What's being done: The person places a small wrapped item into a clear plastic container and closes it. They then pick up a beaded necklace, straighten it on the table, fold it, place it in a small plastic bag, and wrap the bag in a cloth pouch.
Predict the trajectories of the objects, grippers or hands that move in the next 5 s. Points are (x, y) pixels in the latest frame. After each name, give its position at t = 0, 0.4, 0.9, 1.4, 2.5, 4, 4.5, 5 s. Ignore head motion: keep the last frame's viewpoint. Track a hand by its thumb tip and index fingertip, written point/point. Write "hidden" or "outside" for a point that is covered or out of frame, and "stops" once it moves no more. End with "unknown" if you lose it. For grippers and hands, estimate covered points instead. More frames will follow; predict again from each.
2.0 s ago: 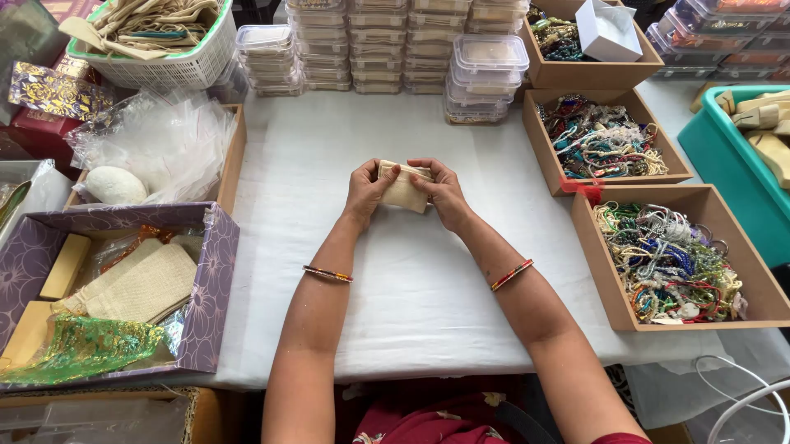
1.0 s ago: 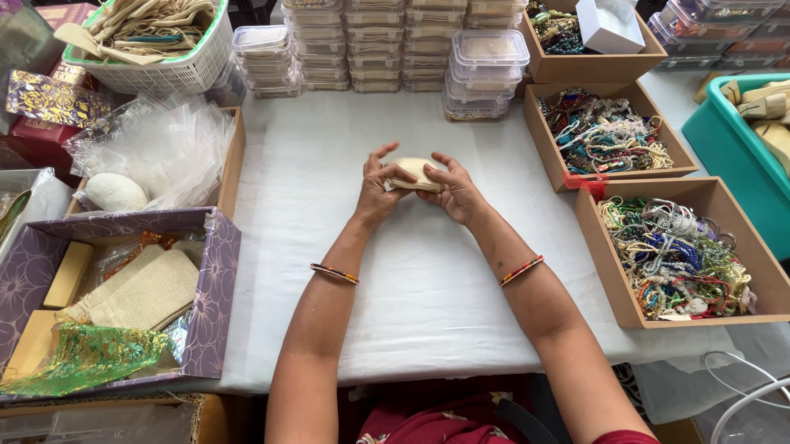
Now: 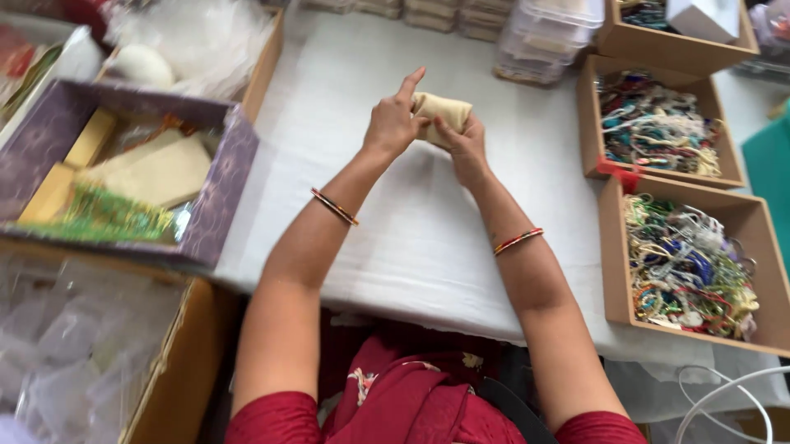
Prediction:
beige cloth pouch: (442, 117) (447, 119) (443, 119) (445, 117) (460, 122) (422, 134) (421, 143) (421, 142)
clear plastic container with hinged lid: hidden hidden hidden outside (388, 126) (424, 120) (427, 128) (428, 129)
left hand: (427, 120)/(418, 67) outside (51, 363)/(20, 338) outside (374, 114)/(365, 85) (424, 166)/(415, 110) (422, 152)/(410, 130) (416, 147)/(401, 102)
right hand: (439, 116)/(441, 106) (444, 113)/(450, 108) (438, 115)/(446, 108) (441, 112)/(450, 105) (457, 118)/(465, 113) (434, 122)/(442, 118) (438, 132)/(446, 137) (422, 156)/(438, 137)

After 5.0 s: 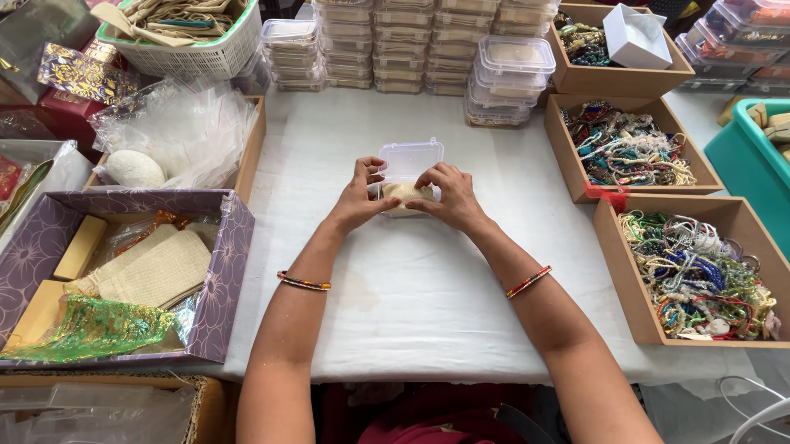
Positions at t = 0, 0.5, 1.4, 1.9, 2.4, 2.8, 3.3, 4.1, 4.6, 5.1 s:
clear plastic container with hinged lid: (409, 183) (409, 183) (409, 191) (404, 186) (404, 182) (404, 184) (404, 182) (406, 185) (405, 182) (277, 46)
left hand: (401, 201)/(379, 163) (402, 207)/(393, 179) (403, 208)/(394, 183) (394, 195)/(393, 176) (391, 184)/(390, 159) (393, 186)/(394, 167) (392, 183)/(399, 164) (387, 192)/(395, 168) (390, 187)/(396, 162) (280, 52)/(276, 41)
right hand: (408, 207)/(419, 188) (420, 207)/(424, 186) (418, 211)/(416, 176) (418, 191)/(424, 151) (417, 190)/(424, 155) (419, 192)/(418, 170) (417, 186)/(414, 172) (412, 202)/(414, 157) (411, 197)/(421, 157) (403, 206)/(409, 191)

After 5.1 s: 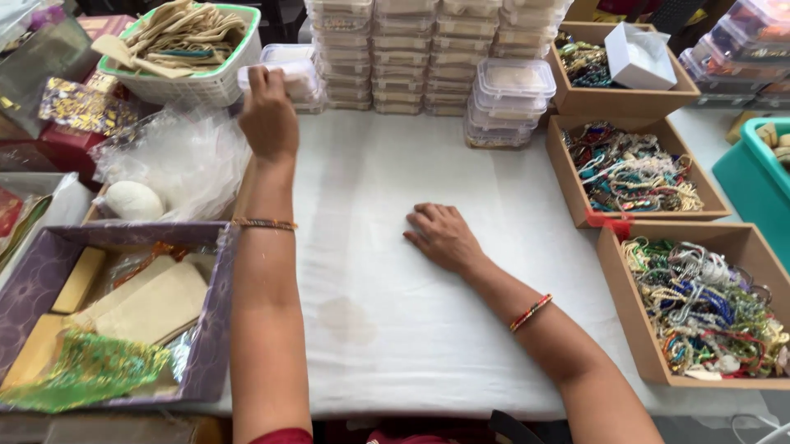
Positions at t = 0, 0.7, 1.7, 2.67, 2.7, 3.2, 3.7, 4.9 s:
clear plastic container with hinged lid: (279, 79) (283, 45) (276, 60) stops
pale pink beaded necklace: hidden hidden hidden hidden hidden (691, 130) (592, 89) (437, 213)
left hand: (283, 80)/(279, 70) (282, 65)/(274, 45) (420, 176)/(400, 153) (405, 189)/(406, 187) (406, 190)/(406, 187) (408, 193)/(408, 191) (414, 181)/(413, 162) (384, 216)/(348, 187)
right hand: (405, 234)/(411, 217) (403, 232)/(408, 215) (414, 225)/(426, 225) (644, 155)/(648, 147) (637, 156)/(645, 147) (753, 80)/(747, 85) outside (510, 192)/(532, 167)

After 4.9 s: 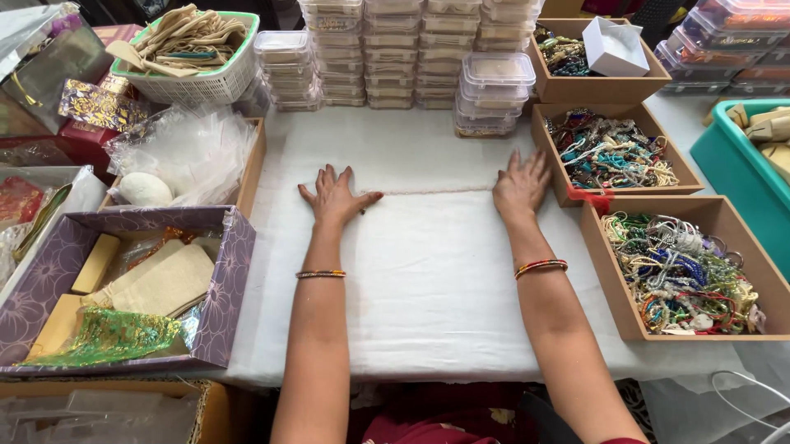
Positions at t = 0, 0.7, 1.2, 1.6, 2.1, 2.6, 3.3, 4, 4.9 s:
pale pink beaded necklace: (432, 191) (430, 186) (436, 183) (466, 183) (443, 183) (470, 181) (483, 189) (426, 194) (412, 188)
left hand: (382, 194)/(349, 170) (366, 192)/(367, 189) (359, 190)/(353, 188) (393, 195)/(389, 195) (359, 191)/(358, 184) (366, 194)/(367, 194) (393, 208)/(381, 203) (373, 195)/(371, 194) (336, 181)/(340, 166)
right hand: (500, 170)/(519, 145) (487, 171)/(497, 143) (454, 185)/(468, 159) (404, 223)/(405, 183) (485, 176)/(492, 163) (418, 211)/(423, 179) (419, 213)/(424, 181) (432, 203)/(441, 184) (422, 210)/(426, 179)

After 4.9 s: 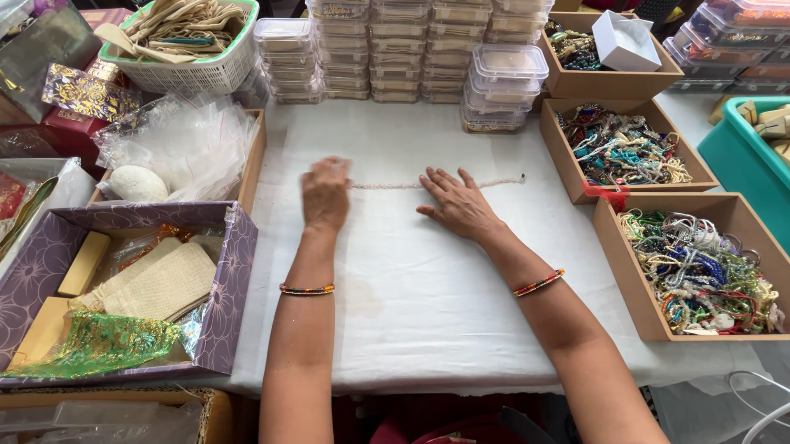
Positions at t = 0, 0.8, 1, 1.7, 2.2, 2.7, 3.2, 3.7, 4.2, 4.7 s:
pale pink beaded necklace: (407, 186) (394, 189) (386, 189) (424, 198) (450, 241) (448, 237) (407, 184) stops
left hand: (330, 179)/(334, 164) (365, 193)/(369, 188) (340, 185)/(344, 185) (403, 217)/(405, 214) (407, 202)/(412, 180) (404, 206)/(408, 172) (355, 185)/(356, 180) (355, 187)/(357, 178) (368, 187)/(371, 187) (367, 190)/(364, 190)
right hand: (417, 208)/(421, 177) (419, 208)/(423, 184) (419, 208)/(419, 186) (500, 174)/(501, 177) (444, 186)/(449, 166) (469, 202)/(447, 188) (442, 192)/(445, 188) (445, 193)/(455, 191) (449, 188)/(451, 174) (442, 191)/(457, 162)

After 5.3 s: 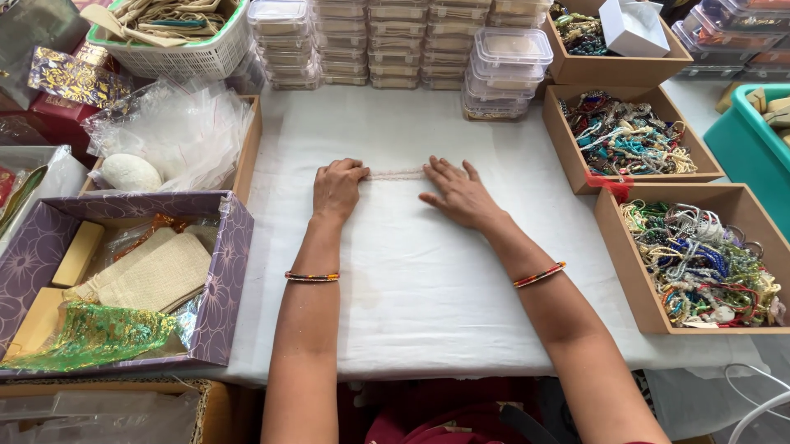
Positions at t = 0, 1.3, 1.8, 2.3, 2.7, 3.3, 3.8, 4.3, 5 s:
pale pink beaded necklace: (402, 174) (410, 180) (411, 169) (417, 185) (417, 182) (416, 180) (425, 181) (410, 182) (404, 177)
left hand: (360, 174)/(368, 172) (366, 182)/(358, 179) (357, 164)/(355, 167) (363, 175)/(370, 179) (380, 185)/(377, 185) (375, 189)/(374, 189) (377, 186)/(380, 186) (377, 185)/(378, 185) (356, 176)/(357, 177)
right hand: (419, 198)/(425, 165) (450, 181)/(455, 175) (466, 157)/(473, 148) (458, 165)/(459, 161) (452, 171)/(456, 170) (452, 172)/(453, 173) (476, 173)/(470, 166) (418, 200)/(424, 166) (427, 192)/(436, 161)

